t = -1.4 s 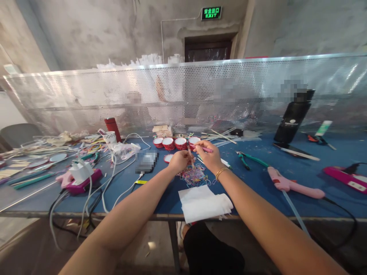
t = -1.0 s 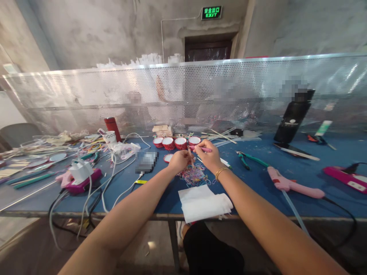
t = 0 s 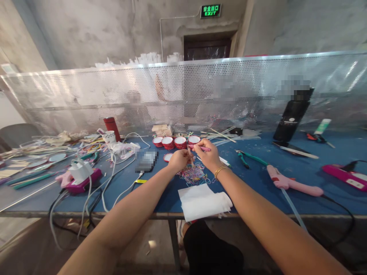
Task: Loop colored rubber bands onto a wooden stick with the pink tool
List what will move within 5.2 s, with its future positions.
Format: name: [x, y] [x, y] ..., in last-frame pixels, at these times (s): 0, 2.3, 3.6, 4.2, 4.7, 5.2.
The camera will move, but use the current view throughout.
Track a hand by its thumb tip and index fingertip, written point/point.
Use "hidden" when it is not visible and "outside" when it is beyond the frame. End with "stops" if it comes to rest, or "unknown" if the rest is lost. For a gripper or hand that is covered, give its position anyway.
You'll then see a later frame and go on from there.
right hand: [196, 145]/[197, 148] [195, 143]/[190, 143] [196, 147]/[198, 151] stops

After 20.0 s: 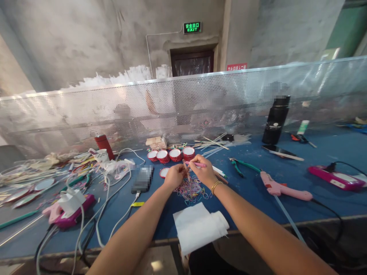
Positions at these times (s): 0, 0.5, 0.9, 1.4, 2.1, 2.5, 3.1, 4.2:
pink hook tool: [198, 164] [198, 162] [197, 163] [198, 163] [198, 163] [202, 159] [191, 166] [203, 156]
wooden stick: [186, 170] [187, 169] [186, 170] [187, 170] [186, 169] [184, 166] [176, 159] [178, 160]
left hand: [189, 169]/[188, 172] [189, 169]/[188, 172] [189, 169]/[188, 173] [190, 170]/[188, 172] [189, 170]/[188, 173] [187, 164]/[186, 168] [180, 156]/[181, 160] [182, 157]/[179, 164]
right hand: [191, 162]/[192, 166] [192, 161]/[193, 165] [191, 162]/[192, 165] [192, 161]/[193, 164] [191, 162]/[192, 165] [195, 157]/[193, 157] [195, 169]/[187, 165] [200, 152]/[195, 153]

